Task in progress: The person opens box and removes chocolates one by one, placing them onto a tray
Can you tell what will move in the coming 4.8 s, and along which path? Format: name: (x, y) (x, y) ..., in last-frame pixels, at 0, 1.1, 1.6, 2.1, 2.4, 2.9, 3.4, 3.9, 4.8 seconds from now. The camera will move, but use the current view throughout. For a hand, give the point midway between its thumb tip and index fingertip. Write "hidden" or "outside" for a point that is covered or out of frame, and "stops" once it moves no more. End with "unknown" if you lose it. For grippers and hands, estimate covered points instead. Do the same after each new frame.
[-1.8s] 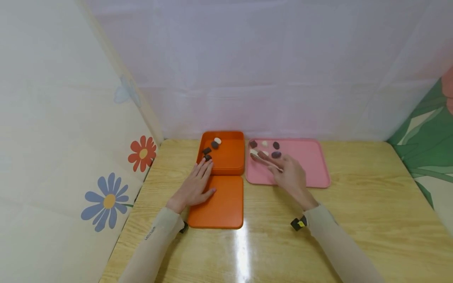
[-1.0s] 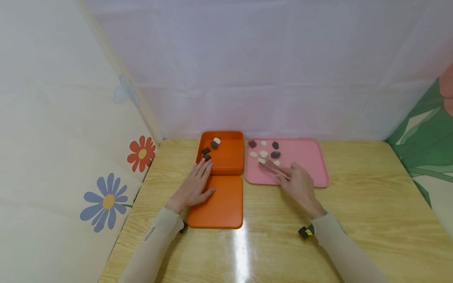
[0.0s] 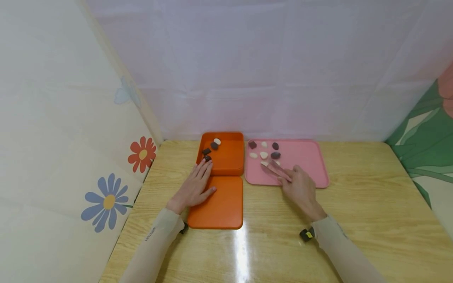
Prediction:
brown tongs: (277, 171) (265, 161) (251, 154) (233, 152) (228, 152) (223, 155) (221, 156) stops
right hand: (273, 175) (260, 166) (246, 158) (228, 156) (223, 155) (216, 157) (213, 158) stops

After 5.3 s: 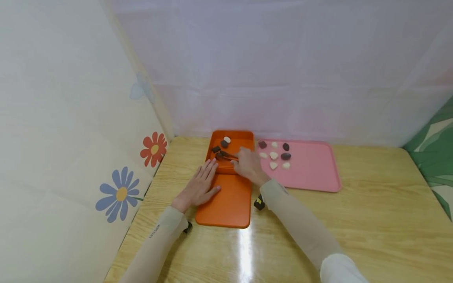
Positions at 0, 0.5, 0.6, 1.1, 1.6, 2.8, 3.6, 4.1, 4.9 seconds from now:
brown tongs: (230, 157) (236, 156) (236, 155) (243, 151) (252, 147) (274, 158) (277, 166) (276, 167) (274, 161)
dark oval chocolate: (219, 155) (224, 153) (225, 153) (232, 146) (240, 142) (260, 152) (262, 161) stops
right hand: (225, 159) (229, 157) (230, 157) (237, 154) (247, 150) (269, 162) (271, 170) (271, 170) (268, 165)

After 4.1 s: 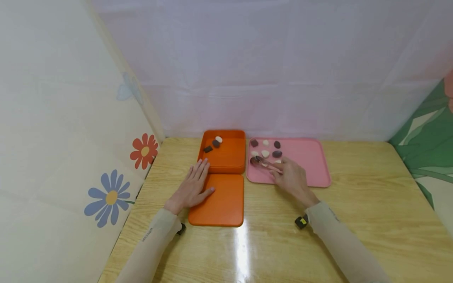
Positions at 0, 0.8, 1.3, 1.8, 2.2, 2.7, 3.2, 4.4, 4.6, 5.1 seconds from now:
brown tongs: (268, 165) (265, 159) (258, 154) (249, 150) (238, 147) (230, 146) (226, 148) (219, 150) stops
right hand: (263, 168) (260, 163) (252, 159) (243, 154) (233, 151) (223, 149) (218, 149) (215, 155) stops

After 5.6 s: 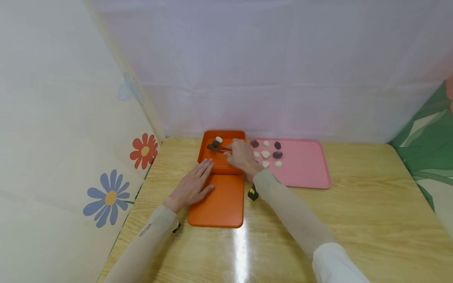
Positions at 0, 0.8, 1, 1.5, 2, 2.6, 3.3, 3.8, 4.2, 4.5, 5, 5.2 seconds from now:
brown tongs: (224, 149) (234, 148) (241, 146) (253, 145) (263, 147) (278, 149) (292, 151) (297, 152) (299, 151) (298, 151) (297, 147) (293, 144)
dark rectangular chocolate: (212, 146) (224, 143) (230, 141) (240, 139) (251, 139) (265, 140) (279, 142) (286, 144) stops
right hand: (217, 151) (229, 150) (236, 149) (246, 149) (260, 153) (273, 153) (286, 155) (293, 157) (295, 157) (294, 156) (293, 151) (289, 151)

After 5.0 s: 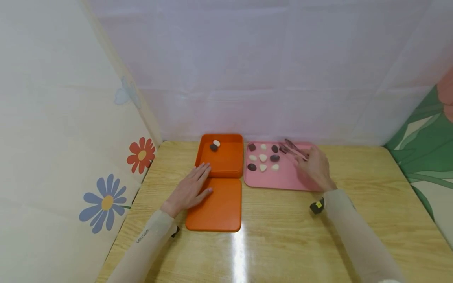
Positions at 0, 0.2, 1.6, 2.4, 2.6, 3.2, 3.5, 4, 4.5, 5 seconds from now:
brown tongs: (294, 150) (290, 147) (263, 145) (243, 145) (239, 144) (227, 148) (225, 149) stops
right hand: (290, 154) (286, 154) (257, 149) (237, 150) (234, 151) (221, 150) (219, 151) (220, 156) stops

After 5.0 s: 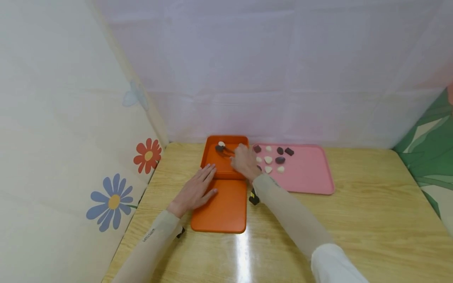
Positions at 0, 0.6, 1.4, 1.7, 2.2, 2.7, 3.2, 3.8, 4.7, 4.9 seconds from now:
brown tongs: (229, 153) (231, 151) (238, 151) (246, 152) (261, 153) (277, 158) (288, 161) (300, 164) (304, 166) (304, 166)
dark rounded square chocolate: (219, 149) (221, 145) (225, 144) (232, 144) (248, 145) (263, 150) (273, 152) (287, 154) (291, 158) (291, 158)
right hand: (226, 159) (228, 156) (234, 154) (242, 155) (257, 157) (271, 161) (282, 165) (295, 169) (301, 171) (301, 172)

